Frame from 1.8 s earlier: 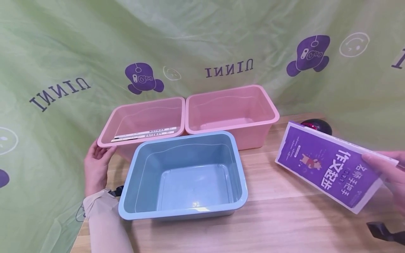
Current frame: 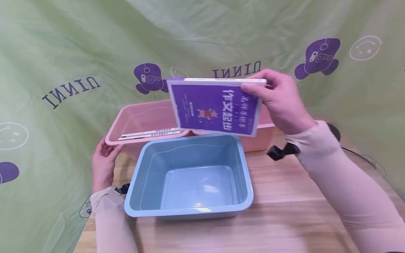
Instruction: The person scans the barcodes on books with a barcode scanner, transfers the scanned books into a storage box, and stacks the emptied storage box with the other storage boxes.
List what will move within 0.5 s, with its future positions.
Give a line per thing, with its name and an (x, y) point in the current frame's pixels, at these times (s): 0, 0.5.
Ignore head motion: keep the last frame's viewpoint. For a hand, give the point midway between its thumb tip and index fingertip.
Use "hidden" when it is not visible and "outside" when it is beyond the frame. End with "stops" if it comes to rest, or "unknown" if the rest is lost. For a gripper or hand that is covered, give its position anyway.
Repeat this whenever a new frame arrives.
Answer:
purple book: (216, 106) (167, 100)
right hand: (244, 84) (184, 79)

